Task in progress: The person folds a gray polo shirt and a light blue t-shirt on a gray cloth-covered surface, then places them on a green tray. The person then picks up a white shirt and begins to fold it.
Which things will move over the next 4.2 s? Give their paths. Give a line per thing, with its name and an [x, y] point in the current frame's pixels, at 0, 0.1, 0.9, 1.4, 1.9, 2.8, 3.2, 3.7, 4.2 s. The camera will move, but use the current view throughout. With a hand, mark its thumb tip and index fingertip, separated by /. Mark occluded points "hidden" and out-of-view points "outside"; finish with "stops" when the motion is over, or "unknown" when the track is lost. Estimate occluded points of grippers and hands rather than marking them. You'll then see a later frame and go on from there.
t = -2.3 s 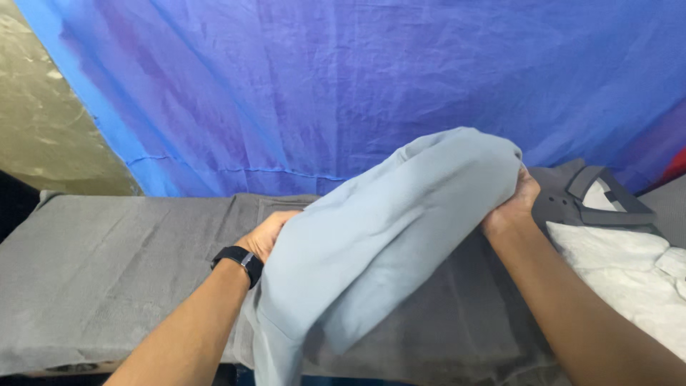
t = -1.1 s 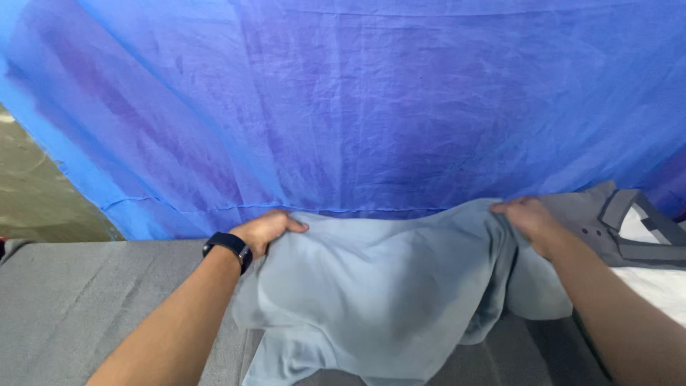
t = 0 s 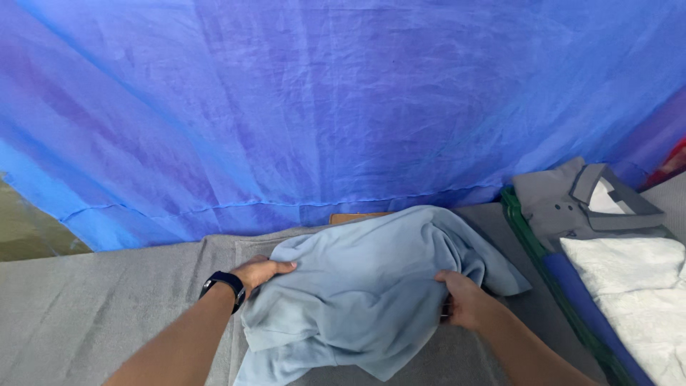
light blue t-shirt: [367, 289] [368, 290] [367, 276] [373, 275] [376, 254] [382, 244] [375, 238] [378, 227] [365, 257]
left hand: [295, 267]/[285, 270] [299, 275]/[290, 274] [285, 230]/[296, 237] [297, 227]/[308, 233] [291, 211]/[305, 217] [304, 197]/[316, 201] [313, 174]/[324, 167] [294, 171]/[309, 171] [237, 201]/[255, 213]
right hand: [435, 276]/[442, 290] [428, 274]/[436, 286] [452, 247]/[447, 263] [421, 300]/[435, 298] [469, 249]/[447, 258] [465, 240]/[455, 238] [446, 231]/[427, 233] [467, 223]/[451, 222] [407, 237]/[404, 241]

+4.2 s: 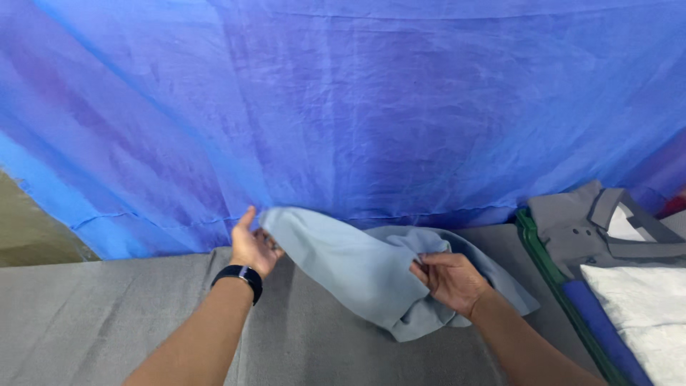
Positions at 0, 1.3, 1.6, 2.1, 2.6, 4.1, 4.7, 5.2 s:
light blue t-shirt: [381, 273] [360, 258] [369, 235] [360, 164] [357, 237] [354, 307] [353, 318] [349, 322]
left hand: [253, 211]/[269, 223] [259, 245]/[264, 231] [267, 206]/[272, 217] [235, 117]/[226, 87] [267, 278]/[282, 250] outside [235, 292]/[223, 289] [245, 263]/[224, 254]
right hand: [423, 254]/[421, 259] [462, 243]/[460, 252] [458, 193]/[442, 197] [501, 92]/[488, 90] [507, 206]/[492, 197] [507, 335]/[507, 339] [466, 282]/[475, 285] [437, 254]/[454, 250]

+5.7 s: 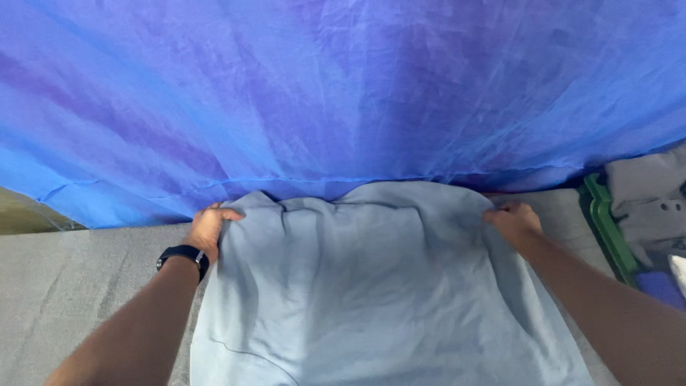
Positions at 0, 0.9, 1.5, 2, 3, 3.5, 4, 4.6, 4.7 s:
light blue t-shirt: [375, 295] [366, 289] [376, 288] [375, 278] [395, 321] [377, 299] [374, 310] [371, 296] [369, 296]
left hand: [242, 218]/[219, 204] [203, 216]/[183, 214] [201, 248]/[169, 258] [205, 317]/[181, 313] outside/[148, 365] outside [202, 290]/[199, 287] [225, 220]/[203, 222] [228, 220]/[207, 219]
right hand: [486, 217]/[495, 214] [511, 202]/[519, 197] [537, 223]/[549, 231] [542, 300]/[562, 307] [637, 337]/[618, 332] [560, 350]/[553, 349] [537, 259]/[537, 258] [486, 201]/[499, 203] [482, 199]/[499, 205]

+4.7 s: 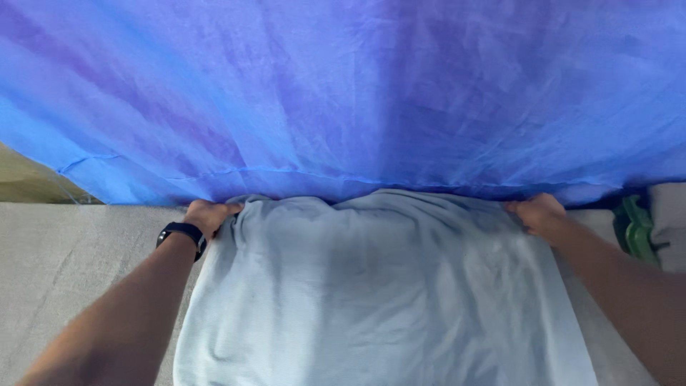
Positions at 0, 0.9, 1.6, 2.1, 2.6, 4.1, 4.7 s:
light blue t-shirt: [377, 295] [373, 302] [387, 298] [388, 304] [388, 316] [386, 259] [392, 268]
left hand: [242, 206]/[221, 204] [193, 210]/[180, 203] [212, 331]/[193, 332] [215, 384]/[196, 383] [192, 377]/[184, 381] [199, 313]/[193, 308] [178, 312]/[169, 310]
right hand: [504, 205]/[521, 213] [534, 208]/[543, 200] [555, 337]/[583, 338] outside/[580, 376] [615, 370]/[605, 332] [556, 312]/[574, 313] [583, 314]/[585, 314]

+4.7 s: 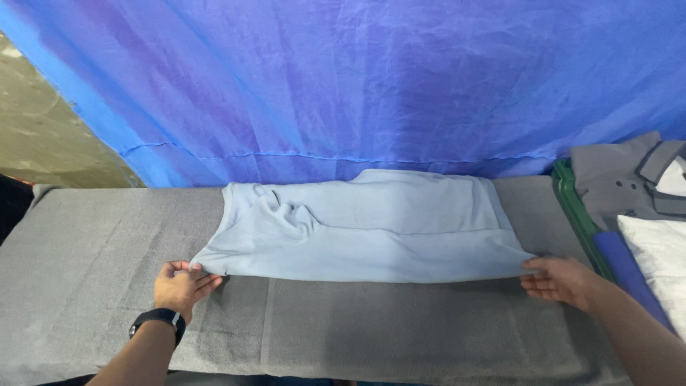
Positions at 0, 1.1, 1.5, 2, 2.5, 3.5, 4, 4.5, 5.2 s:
light blue t-shirt: [367, 231] [371, 225] [364, 246] [365, 248] [361, 249] [361, 263] [360, 266] [362, 267] [357, 250]
left hand: [198, 265]/[191, 265] [150, 265]/[155, 249] [185, 319]/[186, 306] [200, 291]/[182, 290] [205, 289]/[197, 283] [212, 227]/[211, 229] [238, 195]/[226, 193] [245, 190]/[238, 194] [214, 174]/[217, 170]
right hand: [526, 265]/[534, 270] [574, 246]/[571, 247] [539, 298]/[549, 293] [526, 280]/[543, 281] [529, 287]/[547, 275] [500, 235]/[505, 235] [478, 190]/[494, 186] [475, 177]/[501, 184] [511, 168]/[508, 165]

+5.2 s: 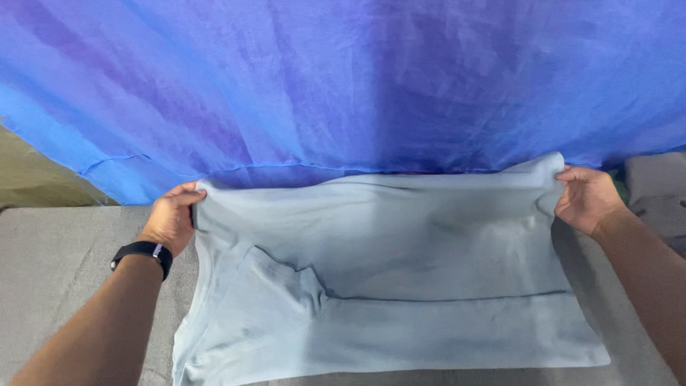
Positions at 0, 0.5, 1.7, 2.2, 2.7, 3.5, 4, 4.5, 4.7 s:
light blue t-shirt: [381, 277] [395, 285] [396, 290] [388, 291] [392, 290] [394, 294] [399, 294] [399, 292] [391, 287]
left hand: [203, 190]/[206, 183] [208, 225]/[211, 225] [241, 274]/[237, 261] [221, 256]/[227, 259] [258, 218]/[260, 191] [240, 239]/[235, 237] [260, 272]/[239, 264] [252, 337]/[258, 330] [273, 328]/[248, 291]
right hand: [561, 173]/[555, 169] [565, 217]/[563, 218] [588, 281]/[581, 270] [580, 256]/[585, 255] [539, 245]/[545, 243] [550, 242]/[560, 248] [529, 310]/[540, 299] [525, 326]/[530, 307] [479, 317]/[481, 288]

